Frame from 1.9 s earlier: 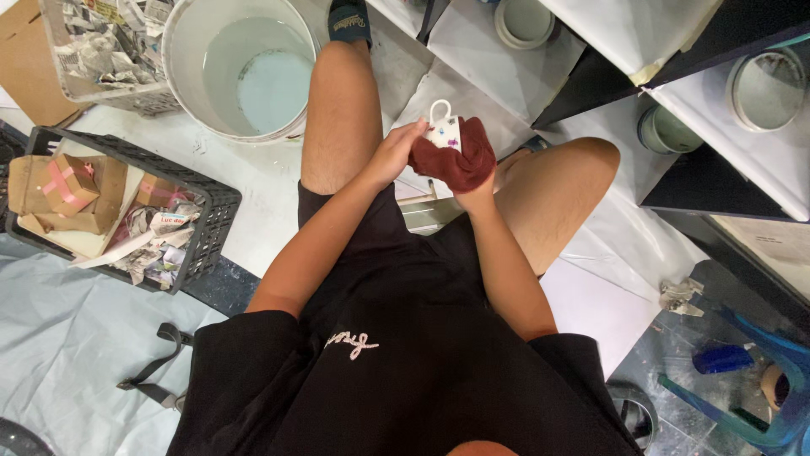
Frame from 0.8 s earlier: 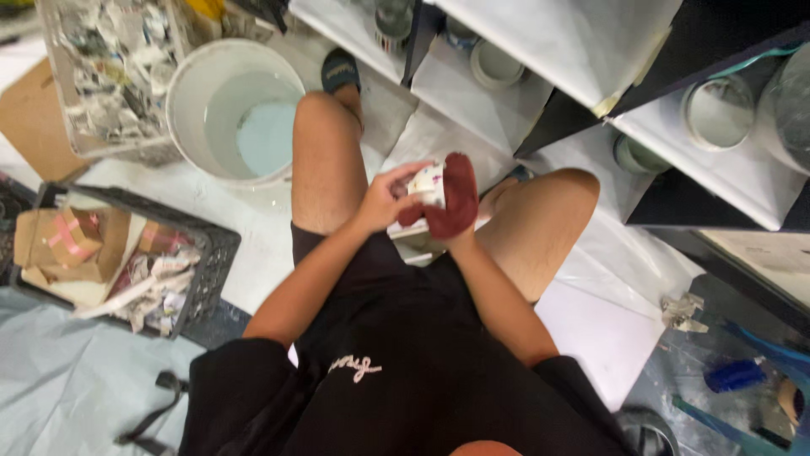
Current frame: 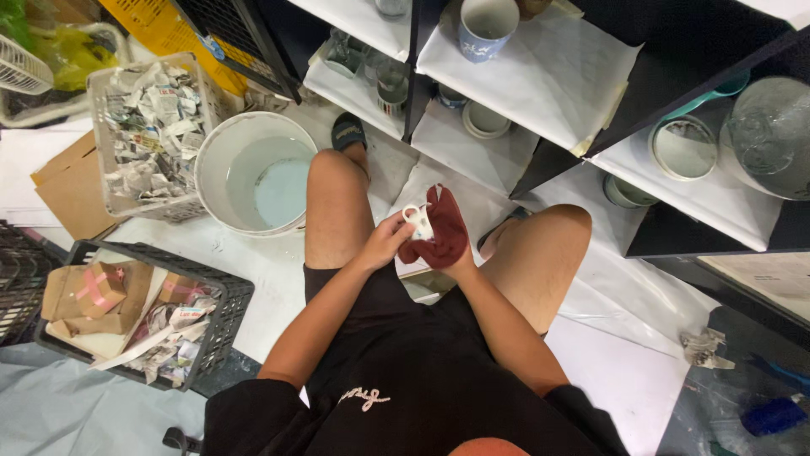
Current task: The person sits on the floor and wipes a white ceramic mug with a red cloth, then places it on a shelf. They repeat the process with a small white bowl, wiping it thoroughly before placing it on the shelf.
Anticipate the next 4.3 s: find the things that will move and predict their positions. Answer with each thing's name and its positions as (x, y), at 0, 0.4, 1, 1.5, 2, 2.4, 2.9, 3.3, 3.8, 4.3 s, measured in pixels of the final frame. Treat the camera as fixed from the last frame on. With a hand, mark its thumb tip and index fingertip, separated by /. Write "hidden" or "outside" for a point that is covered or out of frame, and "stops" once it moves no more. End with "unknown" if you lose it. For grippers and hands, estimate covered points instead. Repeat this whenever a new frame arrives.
white mug with colorful pattern: (419, 223) (420, 222) (416, 224) (416, 218) (408, 233) (400, 240) (405, 226) (409, 225) (420, 226) (421, 235)
dark red cloth: (442, 233) (447, 231) (437, 234) (419, 237) (420, 254) (417, 253) (422, 240) (427, 240) (420, 252) (421, 260)
left hand: (413, 228)/(421, 217) (420, 239)/(417, 202) (419, 243)/(424, 219) (424, 256)/(420, 206) (402, 244)/(411, 229) (393, 216)/(412, 233) (397, 219)/(415, 231) (414, 239)/(416, 213) (421, 250)/(430, 218) (422, 252)/(427, 226)
right hand: (415, 243)/(424, 209) (432, 231)/(429, 213) (430, 229)/(428, 217) (419, 240)/(415, 229) (402, 260)/(398, 236) (396, 265)/(391, 240) (405, 253)/(400, 234) (420, 232)/(419, 213) (416, 251)/(410, 238) (409, 261)/(405, 237)

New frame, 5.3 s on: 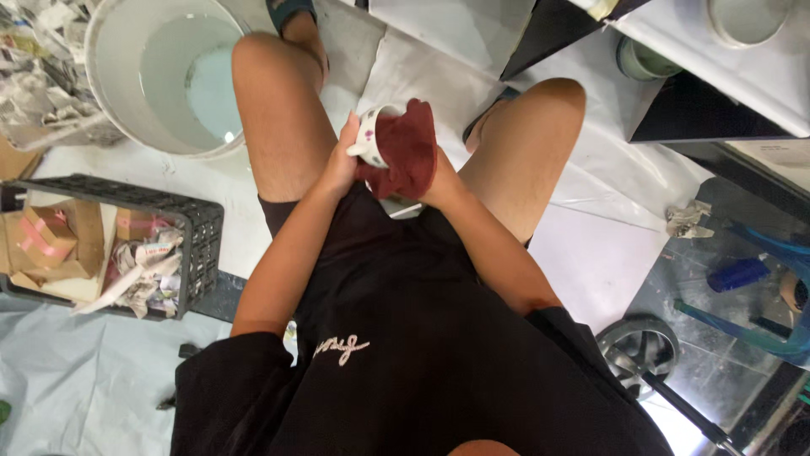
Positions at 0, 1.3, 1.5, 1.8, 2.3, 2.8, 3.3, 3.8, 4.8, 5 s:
white mug with colorful pattern: (371, 137) (389, 145) (398, 148) (377, 132) (330, 141) (375, 177) (440, 182) (589, 144) hidden hidden
dark red cloth: (405, 151) (415, 125) (423, 115) (426, 134) (396, 126) (386, 136) (669, 213) stops
left hand: (351, 115)/(388, 119) (395, 182)/(390, 109) (402, 185)/(395, 117) (348, 142)/(369, 101) (278, 130)/(353, 120) (321, 163)/(374, 163) (414, 178)/(433, 158) (533, 134)/(546, 144) (559, 175)/(578, 174) (547, 158)/(556, 165)
right hand: (373, 178)/(378, 147) (402, 145)/(389, 129) (394, 150)/(393, 128) (435, 116)/(428, 103) (383, 157)/(378, 138) (370, 190)/(366, 160) (468, 218)/(477, 199) (597, 174)/(600, 169) (623, 90)/(638, 75) (618, 94)/(636, 84)

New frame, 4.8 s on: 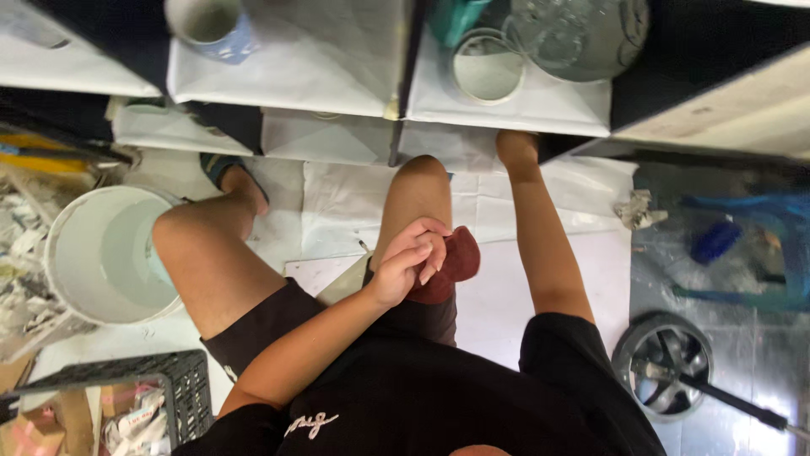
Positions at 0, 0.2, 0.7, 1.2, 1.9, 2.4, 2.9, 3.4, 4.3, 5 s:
dark red cloth: (452, 262) (452, 262) (452, 262) (276, 276) (237, 275) (233, 277) (308, 234) (347, 199) (305, 229) (152, 369)
small shallow white bowl: (318, 114) (318, 114) (318, 114) (318, 114) hidden hidden hidden hidden (235, 187) (51, 330)
left hand: (423, 247)/(443, 237) (405, 239)/(419, 239) (372, 250)/(381, 249) (314, 269)/(305, 255) (281, 261)/(288, 242) (264, 257)/(280, 255) (288, 181)/(300, 171) (338, 92)/(336, 100) (228, 198)/(230, 177) (102, 310)/(82, 312)
right hand: (500, 128)/(506, 112) (499, 132)/(510, 119) (428, 223)/(422, 189) (369, 239)/(358, 222) (323, 244)/(327, 227) (346, 236)/(334, 212) (391, 194)/(368, 188) (406, 177)/(360, 184) (373, 173)/(341, 171) (255, 270)/(223, 308)

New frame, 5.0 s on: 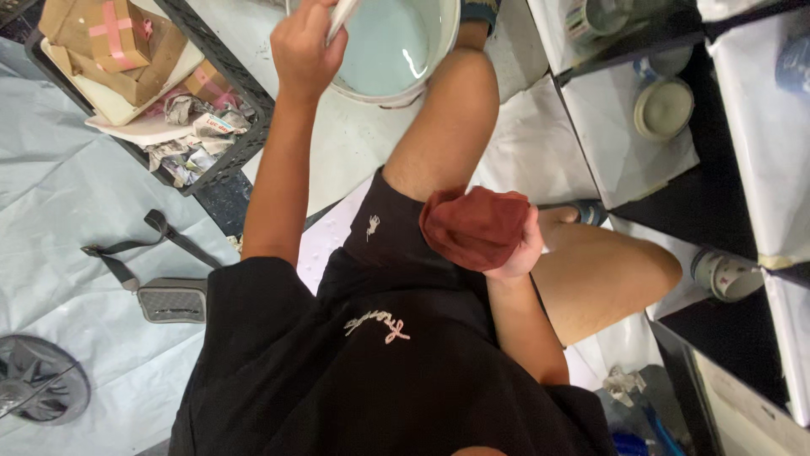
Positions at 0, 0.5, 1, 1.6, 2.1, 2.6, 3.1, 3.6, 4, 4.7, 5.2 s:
dark red cloth: (475, 227) (527, 195) (588, 142) (515, 168) (506, 173) (532, 189) (534, 201) (531, 201) (528, 205) (540, 209) (545, 191)
small shallow white bowl: (342, 15) (329, 79) (486, 147) hidden hidden hidden hidden hidden hidden hidden hidden
left hand: (338, 26)/(332, 9) (314, 104)/(334, 61) (467, 119)/(504, 115) (536, 180)/(556, 161) (534, 191)/(550, 171) (515, 167)/(522, 149) (534, 195)/(536, 183) (529, 194)/(540, 180) (539, 188)/(545, 178) (536, 200)/(539, 191) (536, 192)/(546, 170)
right hand: (537, 211)/(488, 206) (600, 208)/(569, 163) (543, 248)/(552, 171) (515, 231)/(520, 214) (524, 225)/(537, 222) (581, 207)/(579, 199) (557, 201)/(562, 197) (538, 206)/(553, 198) (543, 205)/(541, 197) (567, 204)/(566, 193) (547, 208)/(557, 190)

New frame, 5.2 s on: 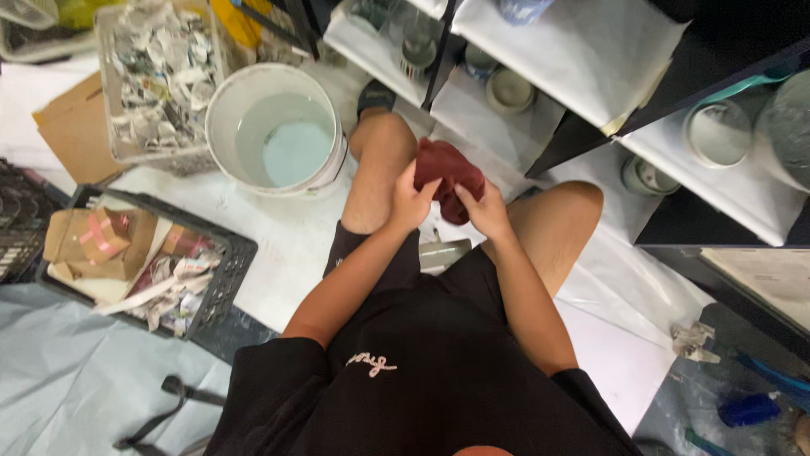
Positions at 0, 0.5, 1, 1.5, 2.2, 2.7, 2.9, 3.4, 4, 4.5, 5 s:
dark red cloth: (447, 176) (451, 189) (447, 178) (453, 184) (446, 184) (443, 186) (445, 200) (443, 195) (435, 182) (435, 193) (420, 178)
left hand: (437, 179)/(434, 160) (440, 183)/(440, 188) (436, 184)/(435, 168) (441, 185)/(422, 154) (435, 184)/(438, 172) (434, 184)/(435, 170) (440, 189)/(437, 173) (432, 181)/(428, 177) (414, 171)/(416, 157) (415, 170)/(429, 164) (405, 161)/(416, 151)
right hand: (457, 188)/(459, 172) (465, 178)/(471, 179) (459, 188)/(463, 178) (476, 178)/(478, 177) (451, 190)/(461, 173) (459, 189)/(464, 179) (465, 195)/(462, 190) (453, 192)/(454, 175) (440, 201)/(446, 187) (458, 195)/(470, 179) (466, 184)/(456, 168)

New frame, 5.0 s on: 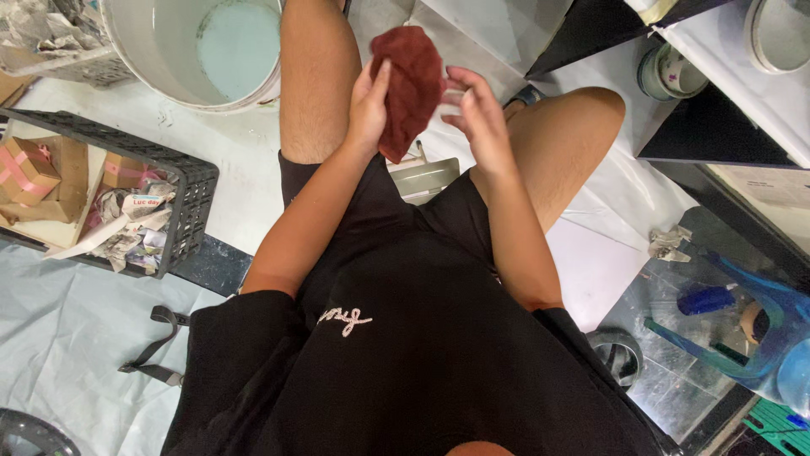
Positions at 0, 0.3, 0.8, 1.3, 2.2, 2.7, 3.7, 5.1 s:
dark red cloth: (406, 86) (434, 88) (435, 104) (442, 115) (437, 97) (436, 112) (433, 101) (426, 104)
left hand: (386, 64)/(399, 49) (410, 85)/(410, 60) (420, 84)/(411, 82) (431, 106)/(429, 96) (427, 91)/(403, 61) (411, 101)/(415, 86) (414, 92)/(417, 76) (403, 85)/(405, 63)
right hand: (466, 95)/(453, 72) (446, 104)/(460, 65) (449, 98)/(451, 93) (451, 100)/(469, 93) (453, 100)/(461, 80) (443, 104)/(474, 76) (447, 93)/(462, 68) (435, 126)/(438, 82)

